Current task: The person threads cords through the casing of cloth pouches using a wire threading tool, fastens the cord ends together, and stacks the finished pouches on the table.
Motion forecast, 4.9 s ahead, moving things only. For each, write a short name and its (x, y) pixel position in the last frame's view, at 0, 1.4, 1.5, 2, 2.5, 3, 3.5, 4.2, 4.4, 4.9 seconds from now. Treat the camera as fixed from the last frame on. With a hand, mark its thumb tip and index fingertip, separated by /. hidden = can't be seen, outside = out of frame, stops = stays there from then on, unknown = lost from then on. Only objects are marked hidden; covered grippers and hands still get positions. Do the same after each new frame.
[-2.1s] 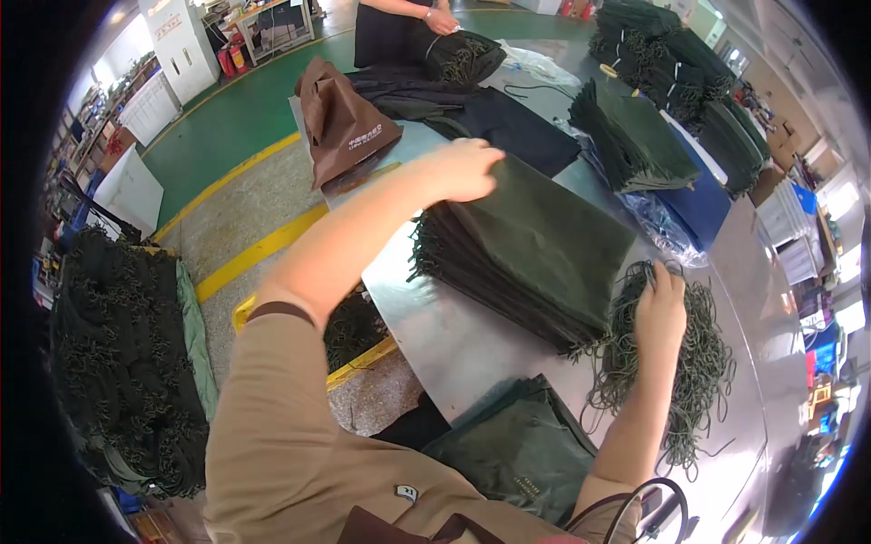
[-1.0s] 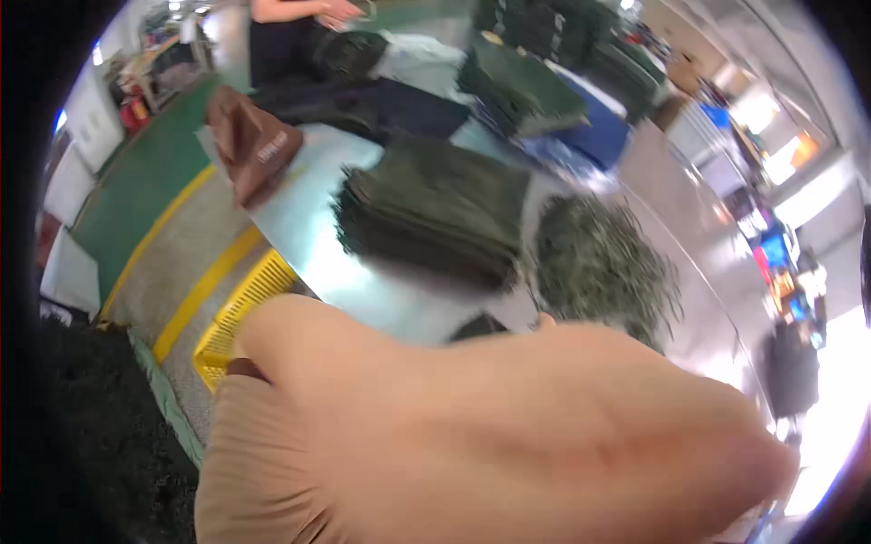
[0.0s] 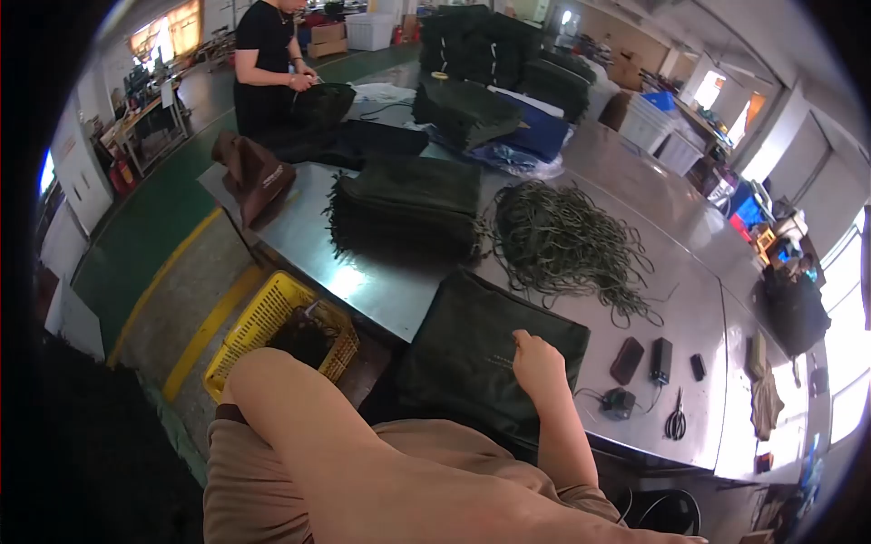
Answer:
left hand: outside (590, 436)/(592, 442) (629, 430)/(627, 450) (752, 454)/(755, 490) (702, 409)/(711, 436) (642, 363)/(643, 387) (500, 303)/(488, 305) (484, 321)/(474, 320) (485, 320)/(478, 317) (532, 340)/(563, 319)
right hand: (521, 347)/(518, 337) (531, 323)/(531, 328) (542, 313)/(538, 312) (551, 310)/(541, 308) (547, 292)/(538, 294) (554, 286)/(545, 290) (578, 272)/(583, 270) (524, 293)/(526, 292) (524, 290)/(525, 289) (554, 337)/(562, 334)

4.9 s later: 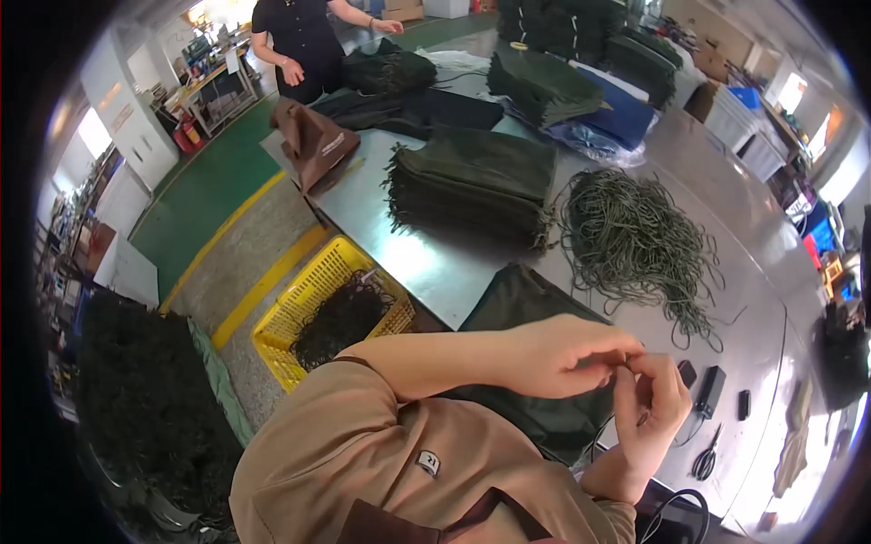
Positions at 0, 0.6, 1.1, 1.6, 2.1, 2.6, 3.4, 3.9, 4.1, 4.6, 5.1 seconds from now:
green drawstring cord: (599, 310) (537, 331) (576, 310) (574, 303) (573, 309) (571, 309) (571, 305) (567, 305) (568, 306) (564, 306) (571, 310)
wire threading tool: (634, 374) (586, 362) (578, 337) (580, 323) (580, 327) (574, 329) (568, 327) (564, 328) (565, 328) (553, 329) (556, 326)
left hand: (598, 370)/(637, 352) (471, 339)/(489, 338) (558, 318)/(567, 314) (555, 310)/(564, 308) (552, 313)/(561, 311) (551, 314)/(561, 309) (551, 316)/(558, 309) (544, 315)/(553, 312) (544, 315)/(555, 316) (539, 322)/(554, 319) (555, 307)/(567, 299)
right hand: (622, 369)/(632, 370) (568, 363)/(553, 351) (584, 347)/(579, 337) (584, 339)/(580, 327) (584, 341)/(578, 330) (579, 344)/(576, 332) (575, 343)/(568, 334) (573, 344)/(567, 331) (574, 346)/(570, 333) (559, 348)/(561, 333) (558, 340)/(561, 328)

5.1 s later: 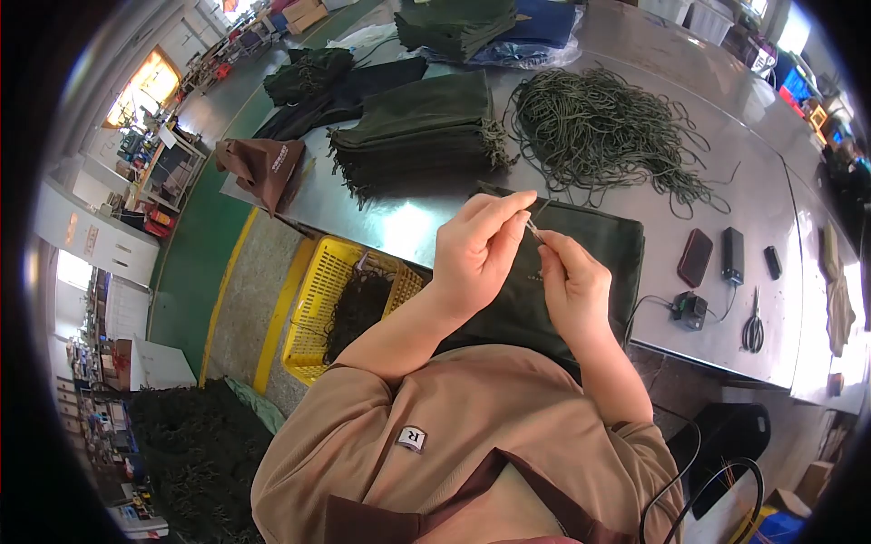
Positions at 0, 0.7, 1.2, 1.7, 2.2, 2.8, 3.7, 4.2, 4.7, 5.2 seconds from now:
dark green cloth pouch with gold print: (527, 283) (527, 283) (527, 283) (562, 283) (565, 277) (557, 283) (554, 282) (543, 283) (536, 287) (529, 290)
green drawstring cord: (539, 211) (498, 243) hidden hidden hidden hidden hidden hidden hidden hidden
wire threading tool: (538, 235) (580, 253) (651, 308) (630, 295) (591, 310) (576, 315) (600, 329) (592, 341) hidden hidden
left hand: (521, 214)/(530, 201) (545, 273)/(552, 259) (489, 289)/(490, 288) (617, 232)/(616, 225) (566, 304)/(564, 295) (563, 307)/(566, 299) (582, 270)/(579, 284) (592, 319)/(593, 317) (548, 311)/(552, 313) (468, 257)/(497, 265)
right hand: (546, 249)/(543, 235) (614, 231)/(604, 235) (673, 290)/(663, 283) (627, 304)/(623, 290) (593, 318)/(591, 316) (576, 321)/(575, 323) (612, 376)/(616, 356) (584, 340)/(588, 308) (572, 328)/(555, 310) (578, 351)/(561, 331)

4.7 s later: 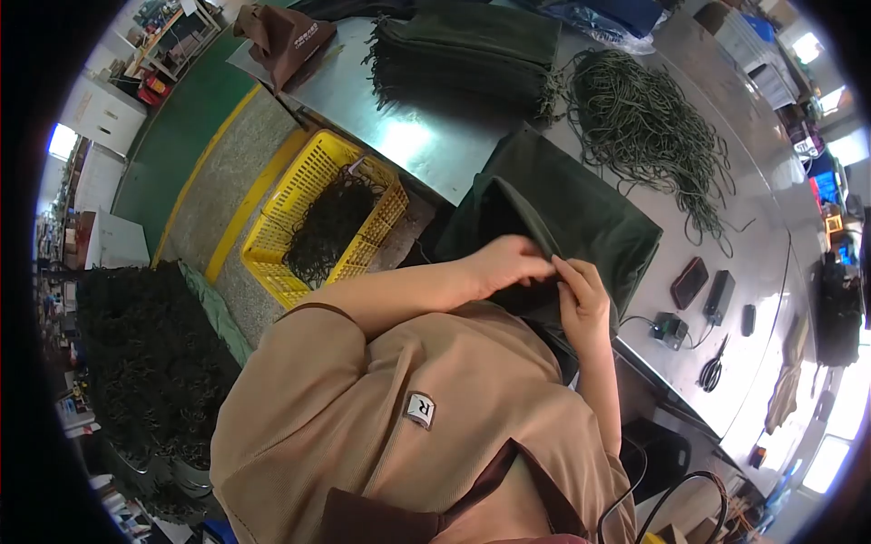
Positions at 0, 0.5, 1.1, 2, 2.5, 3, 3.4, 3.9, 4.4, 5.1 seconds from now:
dark green cloth pouch with gold print: (558, 228) (559, 231) (564, 234) (558, 77) (616, 148) (609, 142) (602, 167) (605, 168) (588, 218) (575, 212)
green drawstring cord: hidden hidden hidden (739, 164) (506, 192) hidden hidden hidden hidden hidden
wire threading tool: hidden hidden hidden (780, 223) (601, 200) (597, 224) (588, 247) (608, 252) (611, 305) hidden
left hand: (549, 260)/(549, 263) (490, 177)/(516, 195) (510, 177)/(532, 197) (656, 93)/(626, 89) (588, 195)/(598, 188) (587, 213)/(591, 209) (576, 246)/(583, 242) (605, 211)/(600, 228) (599, 270)/(587, 279) (607, 271)/(608, 272)
right hand: (567, 285)/(559, 260) (565, 309)/(558, 283) (568, 306)/(564, 286) (822, 269)/(819, 253) (603, 210)/(601, 207) (598, 234)/(595, 231) (592, 249)/(591, 250) (612, 277)/(623, 261) (601, 328)/(612, 309) (590, 288)/(616, 247)

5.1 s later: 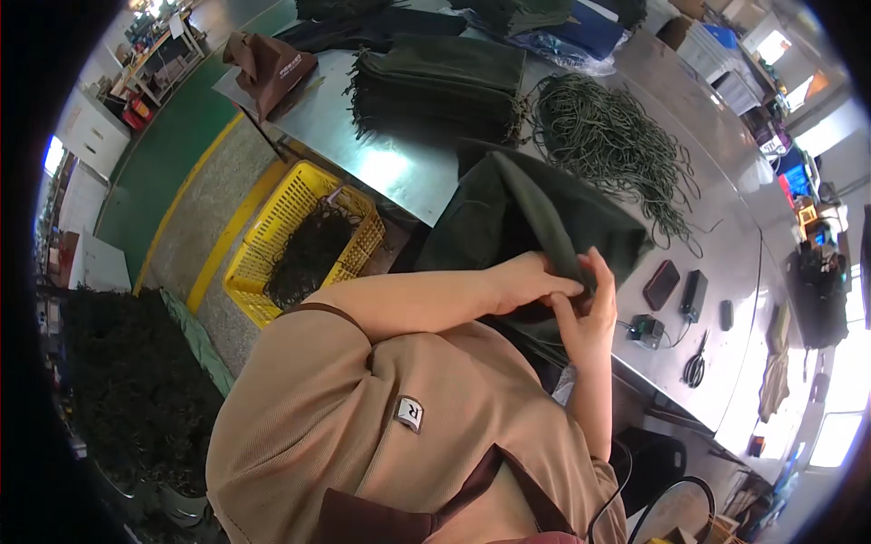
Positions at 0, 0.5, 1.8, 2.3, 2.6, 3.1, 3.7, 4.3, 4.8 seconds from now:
dark green cloth pouch with gold print: (544, 224) (518, 221) (505, 235) (498, 249) (500, 249) (498, 248) (486, 257) (488, 258) (502, 246)
green drawstring cord: hidden hidden hidden (561, 201) (559, 187) (536, 246) (505, 242) (540, 220) (534, 203)
wire threading tool: hidden hidden hidden (590, 182) (581, 172) (577, 227) (552, 329) (566, 325) (552, 320)
left hand: (578, 277)/(580, 279) (544, 248)/(554, 235) (538, 189)/(537, 190) (462, 278)/(471, 251) (516, 230)/(512, 223) (502, 262)/(499, 272) (498, 314)/(497, 311) (511, 198)/(519, 213) (533, 192)/(540, 193)
right hand: (564, 295)/(585, 254) (569, 286)/(567, 258) (546, 258)/(545, 243) (603, 161)/(597, 163) (591, 170)/(588, 165) (590, 226)/(581, 234) (523, 255)/(515, 264) (548, 222)/(537, 231) (535, 215)/(524, 218)

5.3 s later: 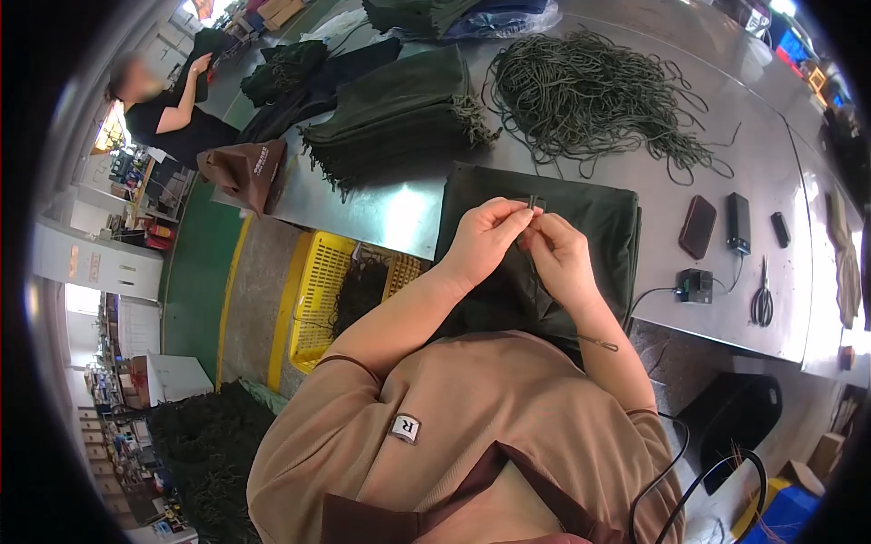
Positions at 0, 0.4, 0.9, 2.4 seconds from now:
green drawstring cord: (533, 218) (531, 229) (578, 247) (544, 273)
left hand: (527, 213)/(538, 213) (525, 201)/(534, 208) (567, 251)/(570, 253) (527, 266)/(533, 263)
right hand: (532, 230)/(528, 230) (598, 223)/(598, 206) (589, 255)/(585, 237) (554, 265)/(548, 270)

